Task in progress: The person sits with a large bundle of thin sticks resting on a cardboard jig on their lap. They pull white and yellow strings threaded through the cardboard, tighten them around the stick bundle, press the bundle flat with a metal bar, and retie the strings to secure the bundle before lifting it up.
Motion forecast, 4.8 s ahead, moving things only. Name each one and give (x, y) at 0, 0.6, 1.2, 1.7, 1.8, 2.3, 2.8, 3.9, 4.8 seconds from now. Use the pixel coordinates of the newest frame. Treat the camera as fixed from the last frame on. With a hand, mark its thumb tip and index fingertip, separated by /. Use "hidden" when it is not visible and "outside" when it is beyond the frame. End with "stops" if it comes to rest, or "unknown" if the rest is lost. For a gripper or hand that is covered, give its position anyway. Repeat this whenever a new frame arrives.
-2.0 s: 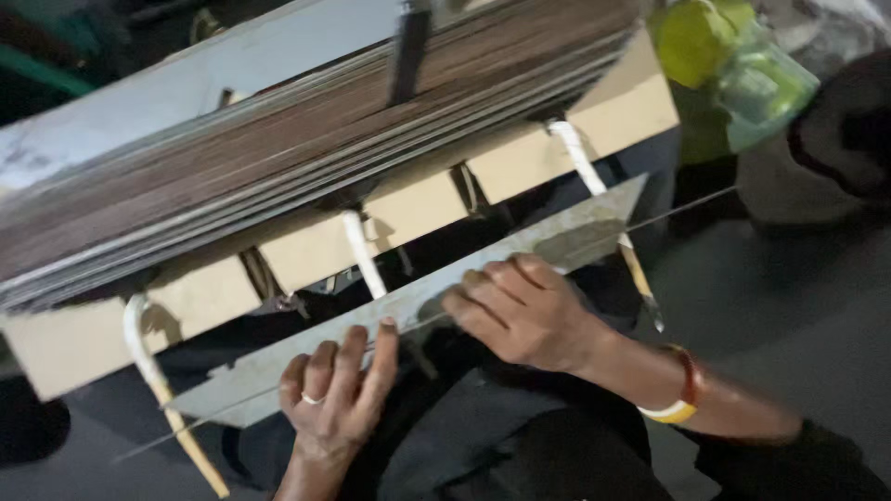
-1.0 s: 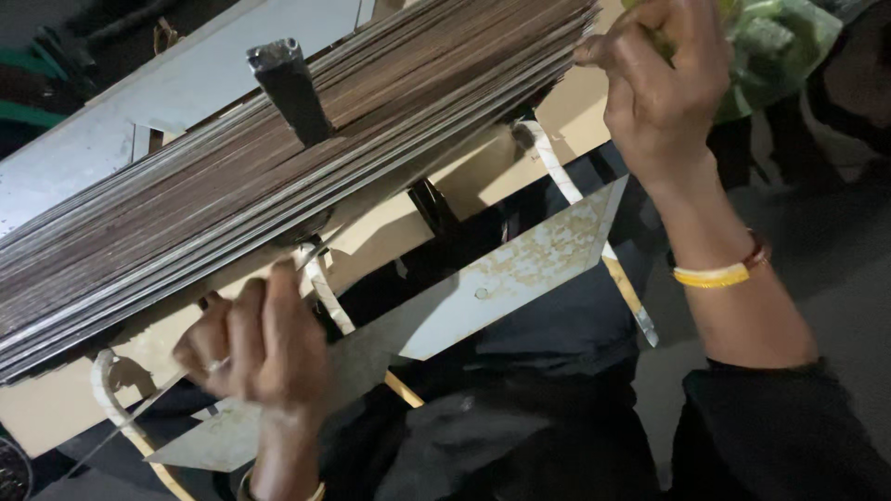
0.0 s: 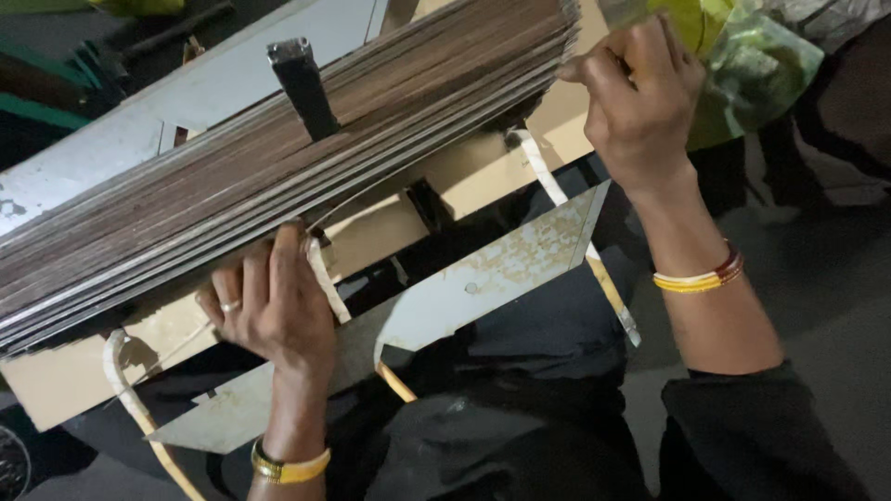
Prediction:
flat blade tool with black taped handle: (302, 89) (302, 89) (302, 89) (302, 89) (302, 89) (455, 139) (365, 223) (338, 71) (314, 109)
thin grey metal strip with angled ends: (348, 212) (354, 208) (313, 227) (293, 227) (270, 235) (268, 234) (253, 228) (277, 227) (289, 226)
left hand: (295, 231)/(292, 222) (304, 246)/(309, 227) (248, 246)/(240, 245) (235, 245)/(226, 229) (238, 245)/(231, 227) (254, 243)/(238, 226) (245, 236)/(228, 234) (227, 240)/(216, 234) (117, 300)/(105, 301)
right hand: (569, 59)/(595, 74) (582, 60)/(615, 70) (601, 107)/(577, 105) (558, 87)/(543, 79) (481, 79)/(472, 48) (494, 176)/(477, 157) (426, 226)/(422, 212) (392, 78)/(400, 42) (513, 134)/(503, 140)

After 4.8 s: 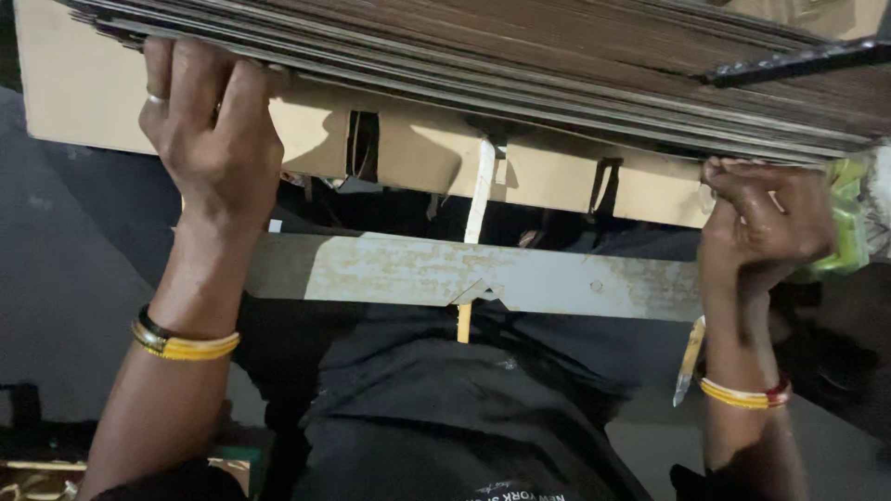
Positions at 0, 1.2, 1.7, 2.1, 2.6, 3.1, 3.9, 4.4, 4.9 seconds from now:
notched grey metal strip with rust speckles: (487, 270) (521, 260) (439, 217) (425, 116) (481, 133) (497, 124) (504, 123) (508, 121) hidden
left hand: (275, 69)/(274, 64) (451, 275)/(463, 234) (275, 189)/(288, 178) (96, 22)/(84, 21) (113, 34)/(90, 49) (325, 80)/(304, 95) (304, 62)/(300, 80) (304, 60)/(316, 77) (485, 292)/(506, 234)
right hand: (723, 182)/(715, 182) (543, 294)/(601, 244) (573, 264)/(580, 253) (561, 187)/(567, 179) (587, 165)/(602, 157) (606, 137)/(605, 169) (622, 148)/(618, 161) (650, 134)/(634, 151) (608, 291)/(627, 247)

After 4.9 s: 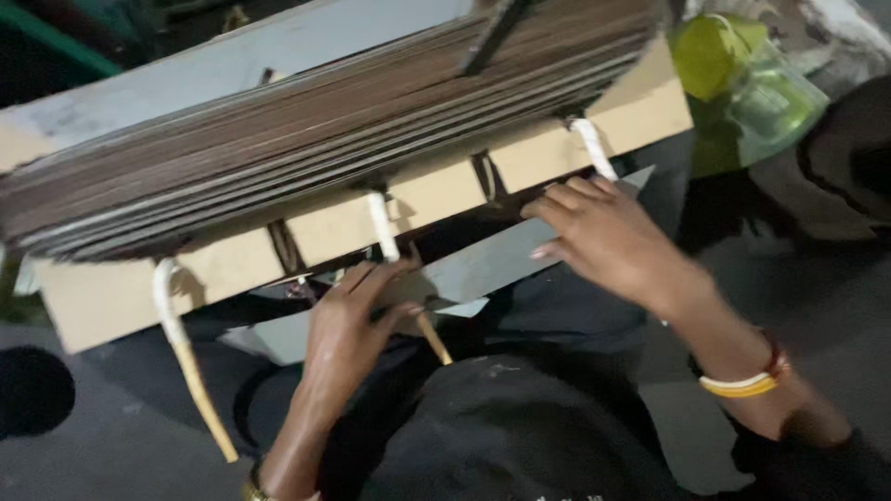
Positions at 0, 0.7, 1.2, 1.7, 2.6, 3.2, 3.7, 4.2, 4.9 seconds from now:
flat blade tool with black taped handle: (494, 35) (494, 35) (494, 35) (494, 35) (494, 35) (556, 142) (484, 160) hidden hidden
notched grey metal strip with angled ends: (443, 283) (416, 174) (433, 178) (397, 166) (384, 170) (381, 175) (387, 175) (379, 174) (379, 173)
left hand: (424, 311)/(415, 258) (372, 193)/(360, 175) (399, 190)/(401, 174) (348, 172)/(344, 180) (352, 169)/(343, 170) (338, 169)/(333, 151) (346, 171)/(343, 169) (339, 181)/(342, 174) (242, 207)/(234, 213)
right hand: (539, 256)/(533, 213) (659, 53)/(658, 71) (674, 52)/(679, 69) (641, 94)/(633, 93) (658, 75)/(632, 73) (592, 158)/(579, 140) (511, 155)/(486, 149) (613, 78)/(604, 56) (592, 101)/(583, 109)

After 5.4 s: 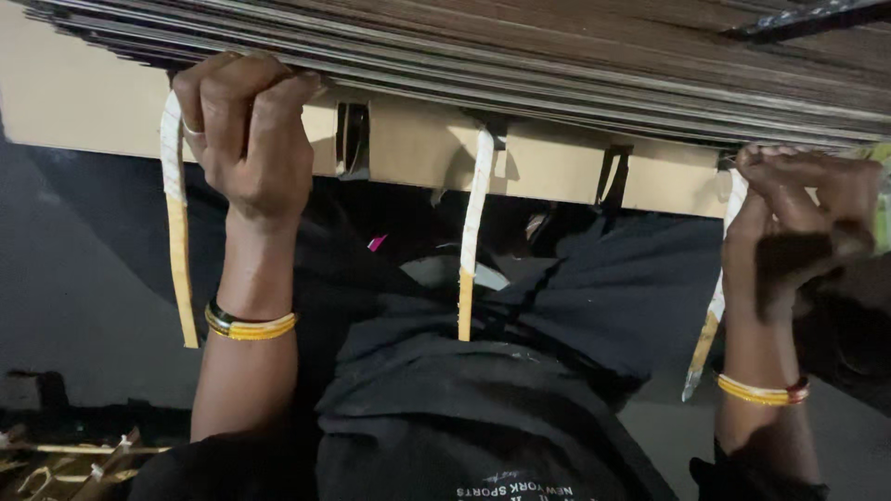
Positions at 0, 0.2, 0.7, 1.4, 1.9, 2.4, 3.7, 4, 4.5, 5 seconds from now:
smooth grey metal strip with angled ends: hidden hidden outside outside outside outside (467, 230) stops
dull grey notched metal strips: hidden hidden hidden outside outside outside (465, 226) (464, 229) (474, 233) (473, 231)
left hand: (306, 69)/(311, 80) (309, 74)/(309, 84) outside outside outside outside (432, 260)/(435, 183) (435, 260)/(435, 188) (444, 268)/(447, 190) (439, 267)/(445, 195)
right hand: (745, 163)/(739, 171) (743, 169)/(730, 168) outside outside outside outside (480, 279)/(506, 199) (490, 270)/(509, 205) (503, 269)/(529, 202) (493, 269)/(519, 208)

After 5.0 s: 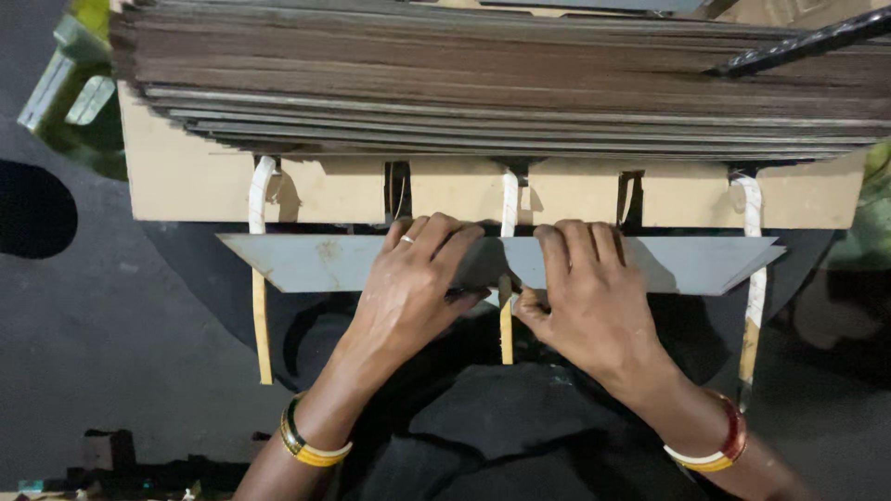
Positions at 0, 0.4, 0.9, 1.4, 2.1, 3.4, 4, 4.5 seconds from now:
smooth grey metal strip with angled ends: (504, 259) (505, 262) (506, 258) (509, 266) (563, 237) (565, 169) (510, 163) (512, 162)
left hand: (480, 296)/(480, 230) (476, 302)/(473, 231) (483, 304)/(477, 230) (472, 305)/(473, 241) (465, 242)/(489, 222) (492, 168)/(531, 149) (496, 160)/(500, 152) (495, 155)/(499, 147)
right hand: (529, 294)/(548, 237) (522, 306)/(542, 239) (525, 292)/(541, 232) (530, 312)/(552, 244) (781, 231)/(772, 213) (834, 163)/(820, 157) (811, 164)/(799, 159) (817, 174)/(794, 167)

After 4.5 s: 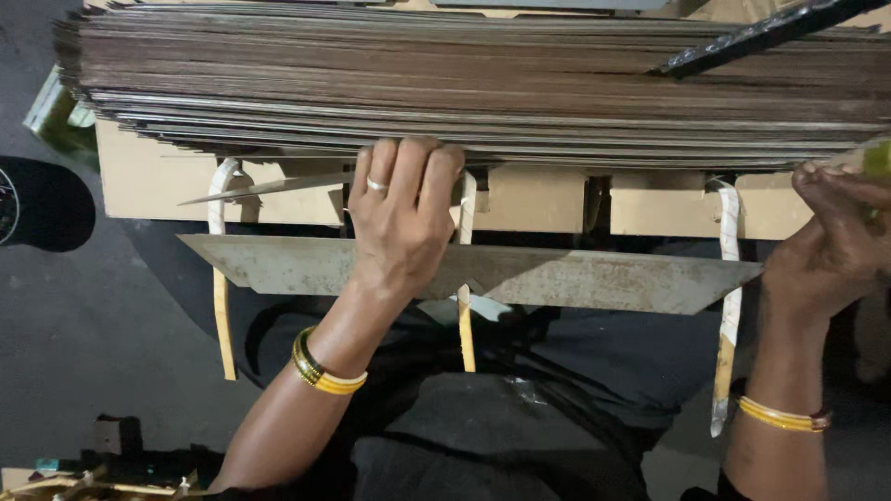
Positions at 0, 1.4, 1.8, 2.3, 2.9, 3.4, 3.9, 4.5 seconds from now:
flat blade tool with black taped handle: (759, 38) (626, 234) (589, 252) (656, 167) (746, 53) stops
left hand: (451, 161)/(451, 153) (466, 173)/(466, 139) (468, 173)/(459, 157) (444, 167)/(444, 151) (327, 175)/(326, 176) (302, 160)/(310, 158) (307, 152)/(300, 160) (427, 283)/(404, 219)
right hand: (813, 189)/(787, 181) (622, 216)/(643, 214) (602, 229)/(592, 241) (878, 174)/(875, 107) (728, 195)/(717, 176) (719, 190)/(704, 191) (702, 191)/(686, 195) (541, 281)/(554, 236)

